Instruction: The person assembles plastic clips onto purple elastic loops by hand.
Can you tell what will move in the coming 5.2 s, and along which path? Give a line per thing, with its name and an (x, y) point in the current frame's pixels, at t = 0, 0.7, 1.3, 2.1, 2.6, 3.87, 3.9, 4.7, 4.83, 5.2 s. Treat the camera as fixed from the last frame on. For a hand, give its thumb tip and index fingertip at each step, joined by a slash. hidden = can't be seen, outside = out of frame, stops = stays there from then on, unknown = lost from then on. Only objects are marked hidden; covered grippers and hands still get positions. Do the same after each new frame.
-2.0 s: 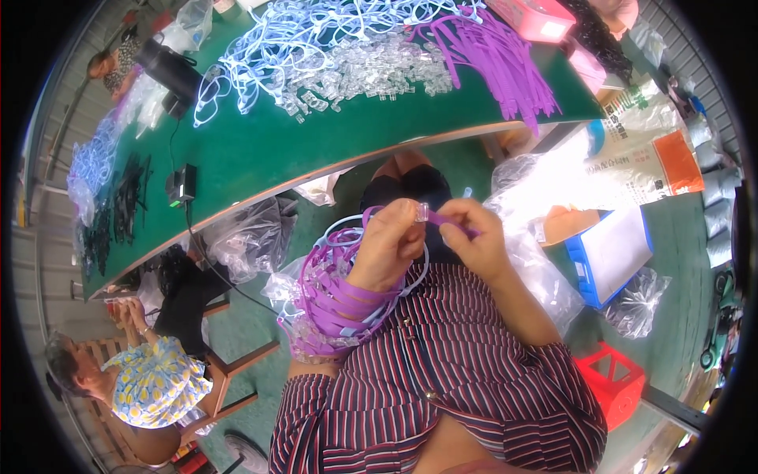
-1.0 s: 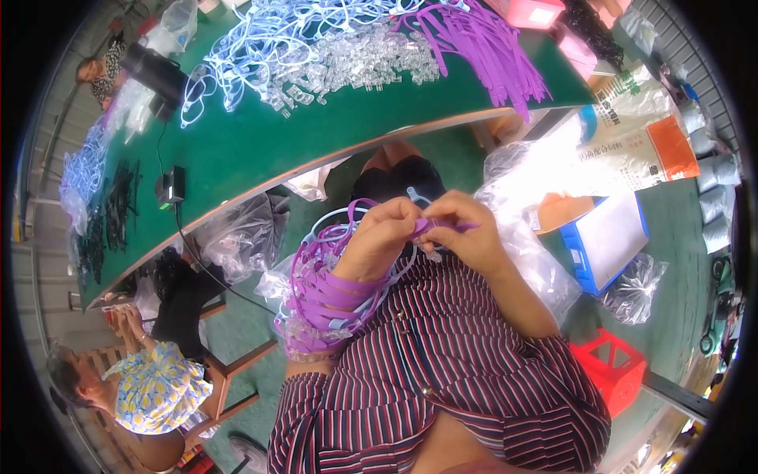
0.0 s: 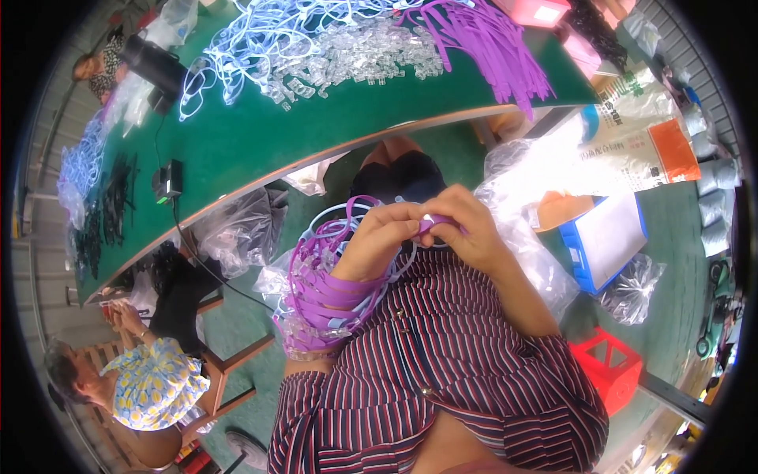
purple elastic strap with light blue frame: (436, 222) (430, 222) (429, 218) (440, 229) (443, 225) (391, 212) (387, 209) (433, 241) (435, 240) (408, 198)
clear plastic clip: (425, 224) (430, 217) (430, 216) (427, 232) (426, 232) (330, 209) (320, 206) hidden hidden hidden
bundle of purple and blue loops: (332, 281) (330, 282) (329, 282) (327, 283) (327, 281) (327, 295) (325, 295) (326, 274) (325, 274) (323, 285)
left hand: (414, 222)/(432, 225) (414, 220)/(435, 219) (429, 227)/(428, 221) (425, 229)/(432, 243) (418, 225)/(430, 242) (320, 192)/(328, 192) (306, 190)/(313, 190) (422, 198)/(425, 200) (418, 198)/(421, 197) (375, 192)/(379, 171)
right hand: (432, 228)/(426, 206) (435, 220)/(426, 206) (450, 208)/(449, 214) (432, 236)/(432, 228) (430, 237)/(432, 217) (434, 220)/(430, 203) (437, 222)/(434, 205) (398, 302)/(390, 297) (399, 309)/(386, 301) (427, 221)/(427, 198)

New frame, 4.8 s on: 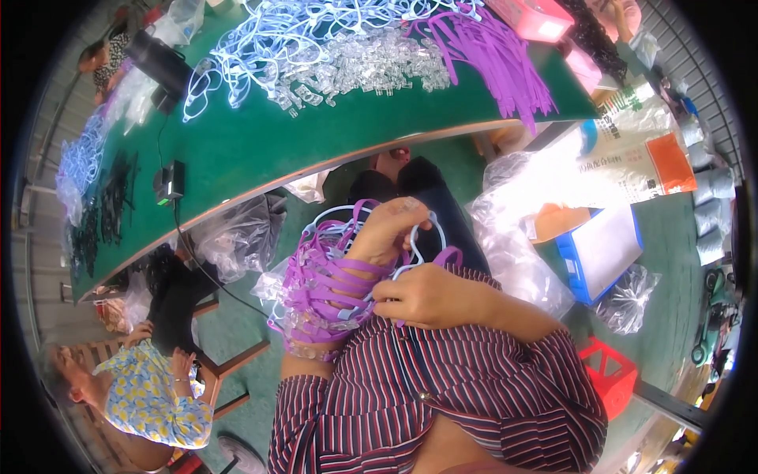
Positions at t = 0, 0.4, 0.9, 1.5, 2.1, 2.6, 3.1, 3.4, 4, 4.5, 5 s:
purple elastic strap with light blue frame: (438, 251) (414, 209) (423, 221) (418, 214) (427, 221) (438, 238) (437, 257) (429, 227) (435, 205) (425, 182) (411, 166)
bundle of purple and blue loops: (328, 282) (328, 294) (327, 298) (329, 295) (330, 296) (329, 295) (322, 292) (318, 297) (314, 278) (304, 266) (295, 234)
left hand: (422, 210)/(424, 208) (382, 203)/(386, 182) (417, 225)/(410, 204) (412, 225)/(411, 211) (417, 229)/(417, 212) (419, 230)/(422, 214) (430, 257)/(434, 251) (419, 235)/(423, 237) (425, 228)/(426, 227) (414, 204)/(415, 203) (303, 126)/(296, 123)
right hand: (402, 318)/(390, 310) (432, 232)/(433, 210) (425, 226)/(428, 195) (431, 219)/(426, 219) (434, 217)/(429, 221) (439, 213)/(432, 215) (448, 233)/(445, 232) (448, 201)/(441, 205) (445, 170)/(441, 180) (425, 147)/(426, 147) (424, 165)/(426, 161)

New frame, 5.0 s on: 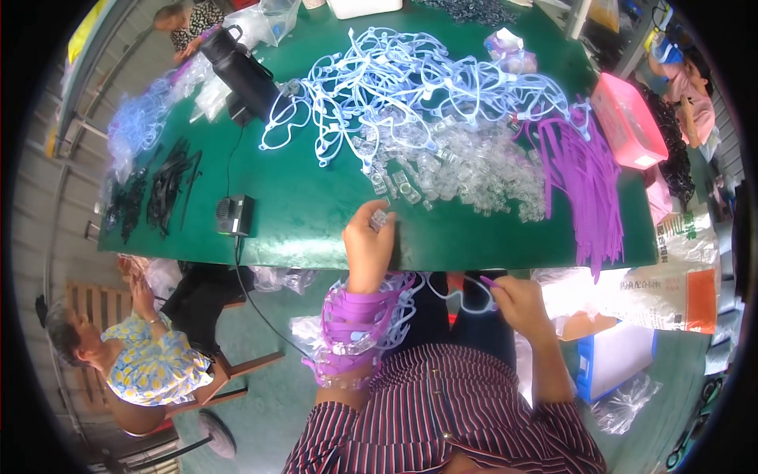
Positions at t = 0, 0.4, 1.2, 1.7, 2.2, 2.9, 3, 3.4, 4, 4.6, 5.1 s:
purple elastic strap with light blue frame: (483, 288) (480, 287) (486, 323) (489, 352) (485, 352) (488, 341) (486, 341) (480, 357) stops
clear plastic clip: (379, 219) (386, 206) (472, 317) (474, 342) hidden hidden hidden (472, 350) (479, 351) hidden hidden
bundle of purple and blue loops: (361, 322) (369, 322) (401, 373) (401, 381) (411, 401) (417, 404) (417, 404) (410, 403) (413, 398) (417, 401) (423, 408)
left hand: (393, 215)/(386, 208) (392, 206)/(380, 200) (471, 315)/(475, 307) (476, 338)/(471, 337) (464, 341)/(460, 341) (478, 345)/(488, 338) (475, 341)/(487, 341) (471, 338)/(476, 350) (476, 343)/(481, 349) (474, 351)/(475, 350) (474, 353)/(472, 347)
right hand: (494, 292)/(497, 287) (487, 293)/(488, 287) (485, 324)/(491, 324) (474, 353)/(485, 337) (484, 357)/(492, 352) (493, 360)/(498, 349) (493, 359)/(497, 346) (485, 365)/(491, 357) (483, 361)/(490, 353) (489, 360)/(485, 360) (468, 371)/(477, 356)

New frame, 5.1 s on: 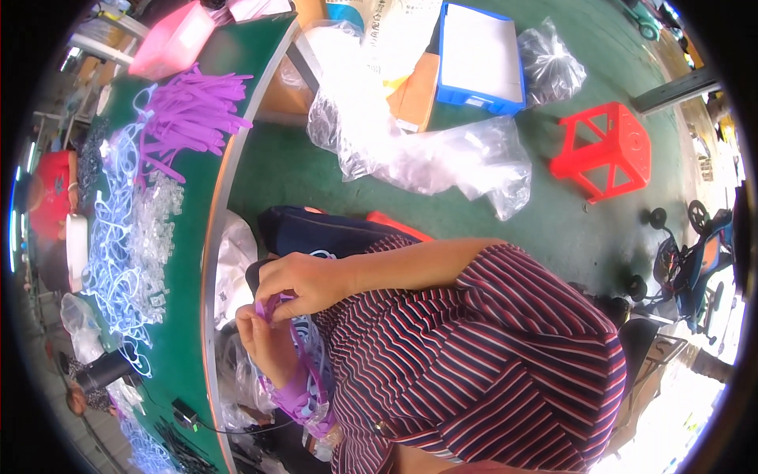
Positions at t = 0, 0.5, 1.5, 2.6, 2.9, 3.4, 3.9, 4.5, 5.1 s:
purple elastic strap with light blue frame: (268, 307) (280, 299) (276, 310) (277, 308) (267, 318) (256, 304) (247, 299) (215, 318) (216, 318)
clear plastic clip: hidden hidden (274, 318) hidden hidden hidden hidden (221, 333) (220, 327)
bundle of purple and blue loops: (301, 383) (299, 387) (286, 396) (283, 400) (282, 399) (273, 395) (273, 395) (250, 403) (255, 411)
left hand: (252, 316)/(256, 310) (263, 322)/(266, 319) (269, 322)/(272, 318) (271, 318)/(285, 313) (258, 329)/(275, 317) (249, 312)/(265, 310) (243, 307)/(261, 304) (211, 340)/(221, 317) (221, 342)/(233, 334)
right hand: (281, 322)/(266, 308) (283, 315)/(268, 304) (285, 310)/(270, 306) (277, 298)/(292, 302) (264, 307)/(285, 309) (252, 299)/(266, 300) (255, 309)/(236, 301) (224, 324)/(207, 318) (227, 327)/(213, 324)

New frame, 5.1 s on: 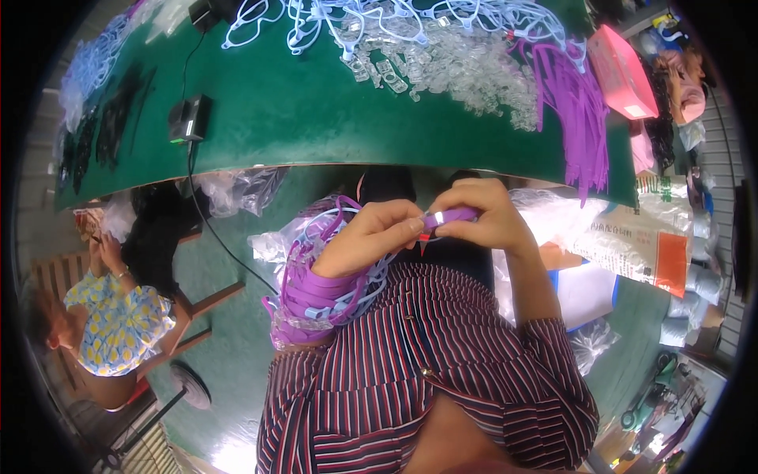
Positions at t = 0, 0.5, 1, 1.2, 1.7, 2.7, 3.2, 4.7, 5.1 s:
purple elastic strap with light blue frame: (451, 216) (453, 208) (384, 204) (335, 248) hidden hidden hidden hidden hidden
clear plastic clip: (437, 218) (436, 216) (383, 231) (345, 259) hidden hidden hidden hidden hidden
bundle of purple and blue loops: (322, 275) (315, 284) (315, 287) (317, 284) (310, 270) (299, 244) (293, 250) (303, 239) (288, 254)
clear plastic bag of finished loops: (270, 251) (270, 251) (270, 251) (270, 251) (270, 251) (270, 251) (270, 251) (288, 298) (301, 287)
left hand: (420, 222)/(427, 232) (427, 216)/(438, 221) (395, 195)/(417, 189) (420, 192)/(435, 190) (356, 176)/(362, 177) (314, 144)/(321, 149) (313, 170)/(315, 169) (281, 278)/(268, 273) (334, 265)/(325, 259)
right hand: (443, 231)/(439, 209) (449, 221)/(447, 192) (385, 252)/(383, 246) (355, 274)/(350, 252) (347, 312)/(330, 242) (321, 291)/(294, 218) (307, 265)/(296, 215) (318, 218)/(297, 196) (296, 230)/(277, 211)

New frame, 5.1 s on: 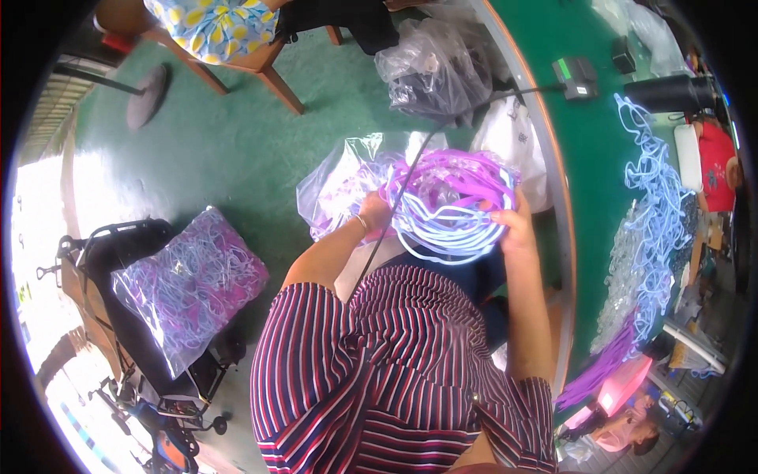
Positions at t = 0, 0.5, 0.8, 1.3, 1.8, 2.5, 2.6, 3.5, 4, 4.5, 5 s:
bundle of purple and blue loops: (454, 201) (410, 186) (414, 196) (424, 211) (421, 224) (417, 204) (416, 204) (372, 209) (349, 210) (358, 207) (358, 213)
clear plastic bag of finished loops: (349, 190) (341, 201) (349, 204) (382, 242) (398, 251) (364, 228) (365, 222) (363, 206) (357, 203) (364, 205) (364, 197)
left hand: (387, 215)/(387, 202) (379, 242)/(381, 233) (374, 251)/(375, 239) (379, 271)/(380, 264) (370, 297)/(368, 288) (354, 268)/(347, 258) (360, 249)/(347, 226) (320, 191)/(320, 193) (299, 201)/(296, 201) (327, 176)/(323, 150) (332, 125)/(328, 129)
right hand: (497, 214)/(494, 179) (450, 188)/(445, 167) (444, 196)/(444, 179) (448, 214)/(449, 194) (437, 225)/(441, 204) (432, 211)/(441, 193) (434, 209)/(443, 192) (399, 205)/(398, 183) (372, 212)/(377, 188) (370, 229)/(366, 200) (375, 234)/(369, 209)

